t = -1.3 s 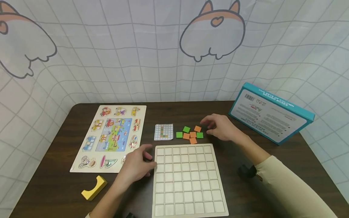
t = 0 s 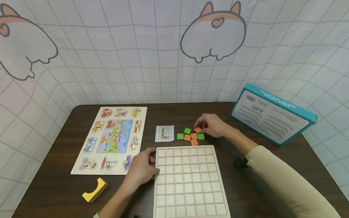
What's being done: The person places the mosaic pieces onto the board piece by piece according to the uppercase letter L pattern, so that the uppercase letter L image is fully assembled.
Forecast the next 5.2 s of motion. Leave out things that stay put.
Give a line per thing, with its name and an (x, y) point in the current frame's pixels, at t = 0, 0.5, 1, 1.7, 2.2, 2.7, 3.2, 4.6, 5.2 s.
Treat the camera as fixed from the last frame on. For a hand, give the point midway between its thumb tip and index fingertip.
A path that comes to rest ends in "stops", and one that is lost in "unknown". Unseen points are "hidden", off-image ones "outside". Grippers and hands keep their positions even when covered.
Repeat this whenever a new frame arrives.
orange square tile: (198, 130) (199, 128) (197, 129) (195, 135) (192, 140) (186, 147) (181, 156) (178, 159) (177, 160)
right hand: (197, 129) (198, 127) (197, 128) (194, 135) (191, 140) (185, 147) (181, 156) (178, 158) (178, 157)

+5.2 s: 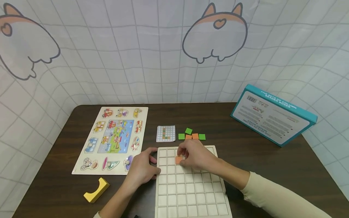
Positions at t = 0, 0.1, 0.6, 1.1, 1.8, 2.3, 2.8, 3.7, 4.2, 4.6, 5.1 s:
green square tile: (202, 137) (202, 137) (202, 137) (202, 137) (202, 137) (201, 136) (202, 137) (203, 136) (201, 138) (199, 141) (194, 148)
right hand: (179, 157) (179, 157) (182, 153) (188, 148) (198, 136) (200, 136) (200, 136) (202, 136) (200, 137) (198, 141) (194, 148)

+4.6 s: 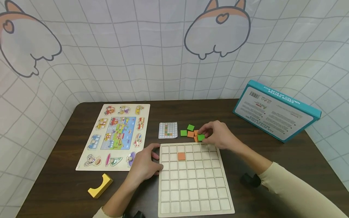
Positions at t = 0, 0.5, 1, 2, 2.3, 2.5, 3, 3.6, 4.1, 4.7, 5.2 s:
green square tile: (201, 137) (196, 144) (191, 150) (184, 161) (183, 164) stops
right hand: (200, 137) (196, 144) (191, 150) (184, 160) (183, 163) (183, 163) (182, 163) (183, 160) (187, 151) (191, 142) (194, 136)

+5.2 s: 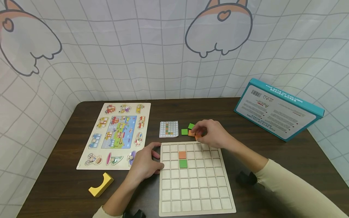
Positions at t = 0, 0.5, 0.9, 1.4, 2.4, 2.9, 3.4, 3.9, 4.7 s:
orange square tile: (198, 132) (198, 132) (198, 131) (198, 132) (199, 131) (200, 131) (200, 133) (199, 139) (195, 152)
right hand: (195, 135) (200, 130) (199, 130) (199, 131) (198, 131) (199, 130) (200, 133) (199, 139) (196, 150)

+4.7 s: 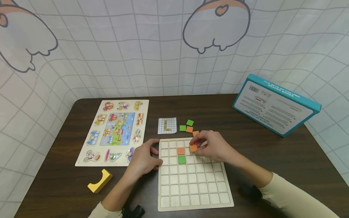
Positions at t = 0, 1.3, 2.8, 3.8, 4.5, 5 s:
orange square tile: (193, 148) (183, 168) stops
right hand: (195, 147) (184, 166) (183, 167) (186, 157) (197, 134) (195, 128)

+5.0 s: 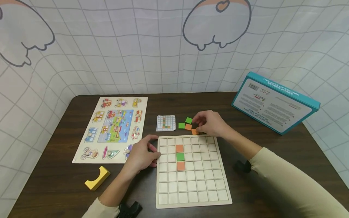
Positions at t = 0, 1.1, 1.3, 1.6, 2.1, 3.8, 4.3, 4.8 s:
green square tile: (189, 121) (189, 121) (189, 121) (189, 121) (189, 120) (191, 140) (189, 148) (187, 161)
right hand: (194, 125) (188, 121) (188, 122) (189, 121) (188, 121) (190, 141) (188, 149) (186, 161)

